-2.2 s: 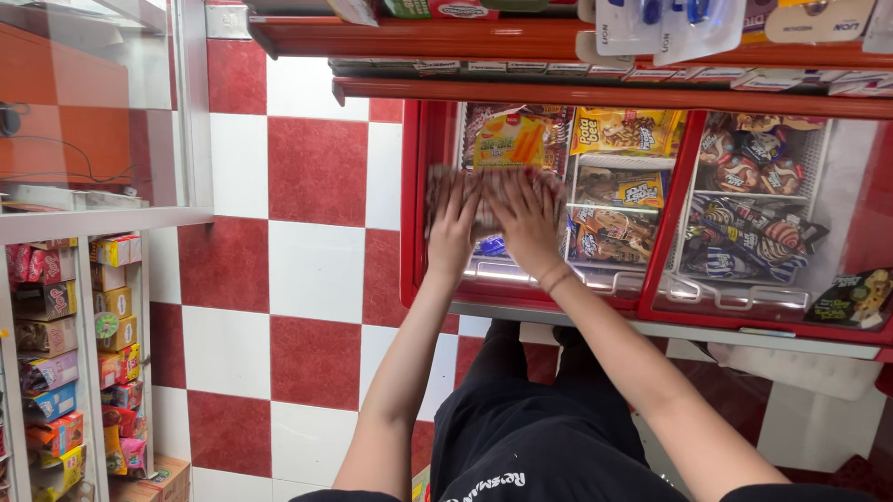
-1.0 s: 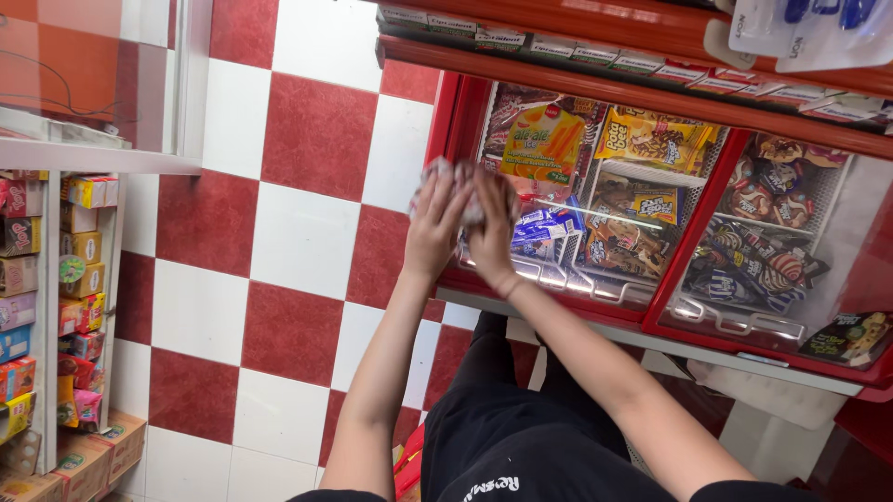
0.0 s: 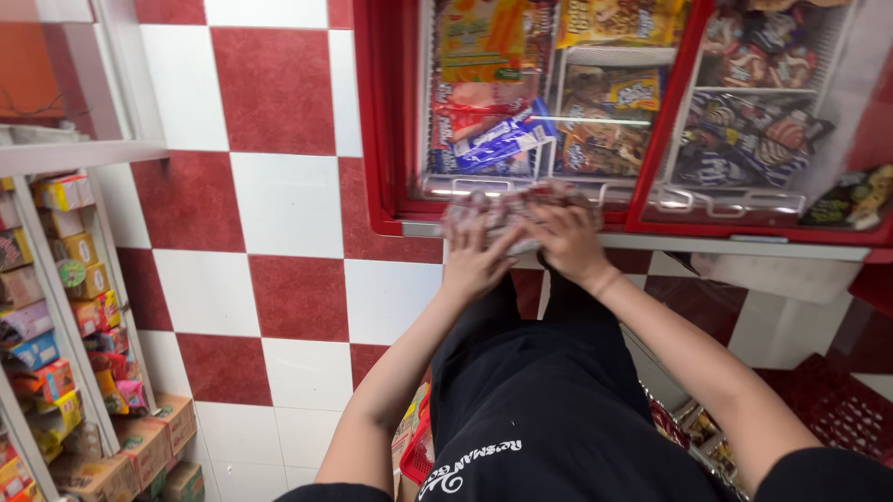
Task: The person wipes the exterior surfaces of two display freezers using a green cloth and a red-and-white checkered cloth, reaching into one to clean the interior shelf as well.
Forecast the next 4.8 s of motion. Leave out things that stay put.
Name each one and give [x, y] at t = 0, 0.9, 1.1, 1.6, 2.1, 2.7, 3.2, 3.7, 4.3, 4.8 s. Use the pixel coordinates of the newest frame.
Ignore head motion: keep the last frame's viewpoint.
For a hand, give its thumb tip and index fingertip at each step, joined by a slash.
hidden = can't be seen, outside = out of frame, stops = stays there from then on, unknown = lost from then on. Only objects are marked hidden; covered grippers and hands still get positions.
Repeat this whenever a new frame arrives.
red-and-white checkered cloth: [516, 212] [480, 215] [556, 216] [748, 227] [714, 213] [697, 224] [763, 298] [866, 380] outside outside
left hand: [516, 256]/[520, 224] [485, 252]/[488, 227] [566, 262]/[579, 235] [760, 266]/[801, 245] [736, 273]/[776, 240] [740, 279]/[784, 241] outside/[874, 325] outside outside outside
right hand: [546, 239]/[521, 217] [497, 258]/[484, 241] [579, 257]/[567, 241] [777, 271]/[768, 256] [767, 276]/[769, 250] [759, 286]/[779, 253] [892, 360]/outside outside outside outside

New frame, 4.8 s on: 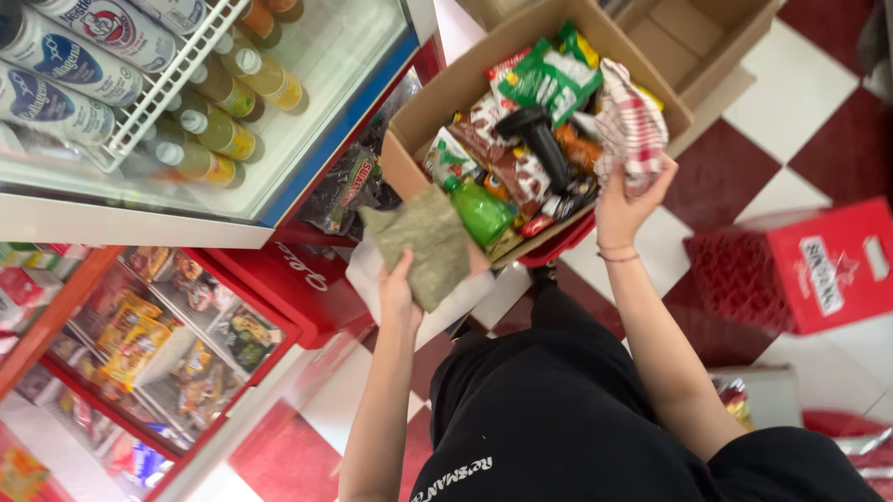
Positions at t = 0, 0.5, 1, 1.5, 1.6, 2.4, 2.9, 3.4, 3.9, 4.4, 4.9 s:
red-and-white checkered cloth: [631, 128] [505, 126] stops
olive green cloth: [421, 245] [423, 162] [423, 141] [422, 148] [422, 150] outside outside hidden outside outside [332, 44]
cardboard box filled with snacks: [533, 137] [513, 133] [517, 114] [521, 124] [523, 124] [511, 160] stops
left hand: [409, 249]/[409, 237] [453, 192]/[409, 178] [438, 189]/[401, 154] [437, 192]/[401, 162] [437, 190]/[402, 166] outside outside unknown
right hand: [620, 154]/[645, 146] [615, 94]/[639, 36] [638, 74]/[648, 79] [634, 89]/[643, 92] [638, 93]/[647, 92] [311, 49]/outside outside outside unknown

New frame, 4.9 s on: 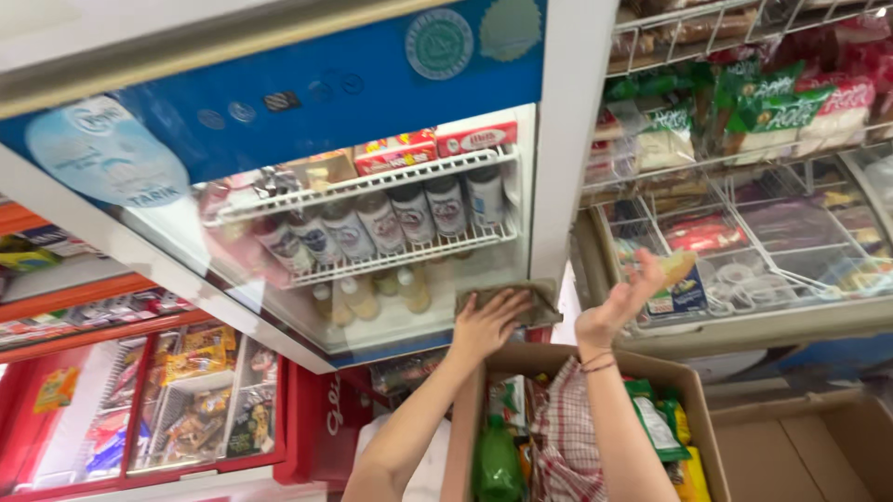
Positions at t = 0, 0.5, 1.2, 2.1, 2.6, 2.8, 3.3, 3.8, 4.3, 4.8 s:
olive green cloth: [511, 303] [556, 200] [411, 189] [366, 315] [352, 325] [347, 329] [505, 351] [402, 377] [588, 300] [586, 365]
left hand: [528, 326]/[539, 297] [576, 239]/[576, 210] [490, 187]/[473, 146] [390, 321]/[375, 305] unknown
right hand: [628, 285]/[643, 252] [620, 301]/[628, 275] [549, 305]/[557, 279] [435, 307]/[436, 295] [430, 310]/[438, 297] [472, 326]/[484, 314] [519, 373]/[525, 356] [577, 385]/[583, 366] [644, 407]/[649, 387] [649, 426]/[651, 407]

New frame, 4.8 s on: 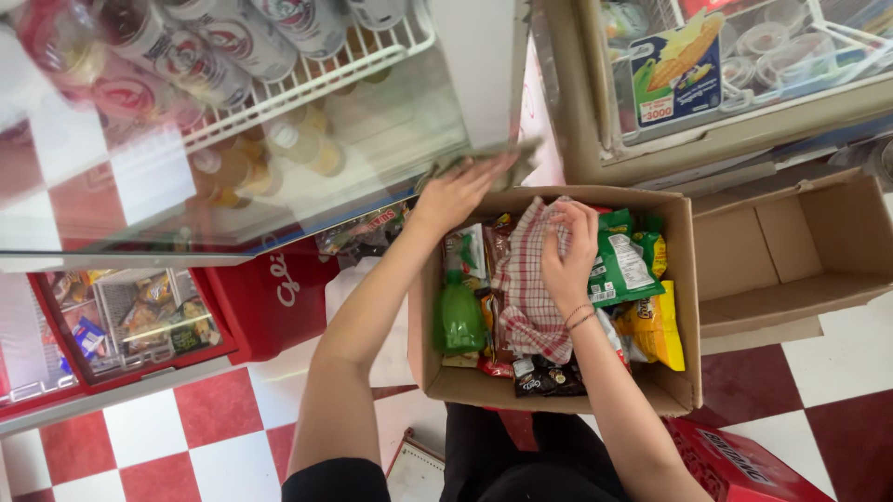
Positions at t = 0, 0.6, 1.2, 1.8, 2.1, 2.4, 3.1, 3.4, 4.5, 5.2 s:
red-and-white checkered cloth: [533, 282] [533, 282] [533, 282] [533, 282] [533, 282] [533, 282] [533, 282] [533, 282] [368, 266] hidden
olive green cloth: [481, 165] [452, 158] [409, 196] [318, 150] [272, 192] [242, 219] [343, 193] [437, 201] [473, 335] [473, 335]
left hand: [473, 167]/[511, 145] [448, 172]/[478, 143] [394, 203]/[423, 179] [328, 153]/[325, 139] unknown
right hand: [553, 225]/[555, 204] [520, 251]/[521, 225] [481, 258]/[474, 234] [372, 245]/[355, 215] [369, 268]/[354, 241] [376, 291]/[362, 267] [446, 304]/[442, 281] [527, 272]/[565, 243] [485, 296]/[482, 268] unknown

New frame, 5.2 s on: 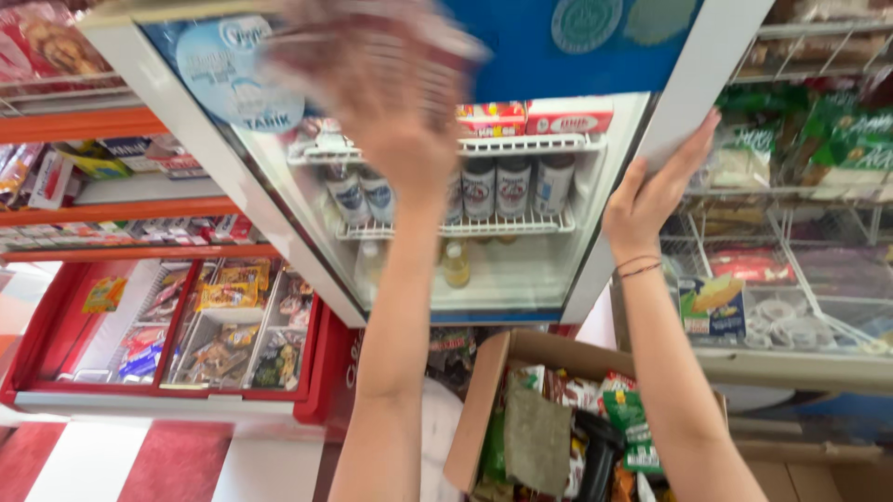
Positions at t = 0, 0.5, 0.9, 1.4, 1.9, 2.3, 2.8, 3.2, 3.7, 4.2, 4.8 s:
red-and-white checkered cloth: [377, 59] [584, 57] outside outside [177, 53] [231, 143] [327, 85] [414, 91] [531, 129] [598, 260] [573, 264]
left hand: [453, 92]/[403, 48] [602, 96]/[589, 32] outside [499, 27]/outside [296, 82]/[255, 44] [320, 173]/[297, 150] [390, 146]/[359, 106] [481, 162]/[473, 128] [570, 180]/[566, 146] [590, 275]/[609, 260] [568, 276]/[587, 260]
right hand: [639, 158]/[706, 120] [629, 157]/[696, 125] [611, 160]/[673, 124] [576, 96]/[620, 37] [434, 110]/[447, 45] [438, 94]/[458, 30] [564, 158]/[612, 113] [640, 224]/[694, 201] [650, 260]/[675, 238] [648, 283]/[665, 263] [628, 315]/[636, 292]

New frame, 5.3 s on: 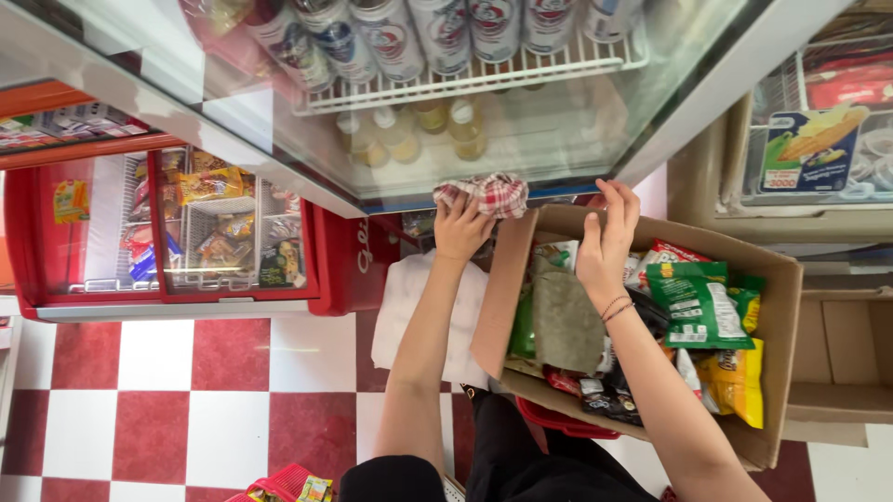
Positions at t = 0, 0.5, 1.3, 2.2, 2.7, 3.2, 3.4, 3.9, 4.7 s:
red-and-white checkered cloth: [481, 195] [439, 118] [375, 184] [513, 180] [562, 243] [546, 271] [559, 281] [542, 277] [542, 277]
olive green cloth: [565, 321] [565, 321] [565, 321] [565, 321] [565, 321] [596, 321] [626, 332] [585, 313] [119, 91]
left hand: [503, 213]/[505, 196] [462, 142]/[464, 116] [399, 189]/[385, 166] [507, 197]/[524, 182] [557, 279]/[569, 244] [557, 319]/[563, 283] [574, 328]/[580, 293] [587, 351]/[569, 294] [203, 123]/[157, 91]
right hand: [593, 213]/[600, 182] [514, 205]/[520, 173] [491, 224]/[500, 201] [588, 282]/[598, 257] [572, 304]/[618, 279] [602, 314]/[615, 310] [628, 328]/[645, 332] [597, 343]/[611, 330] [232, 184]/[214, 125]

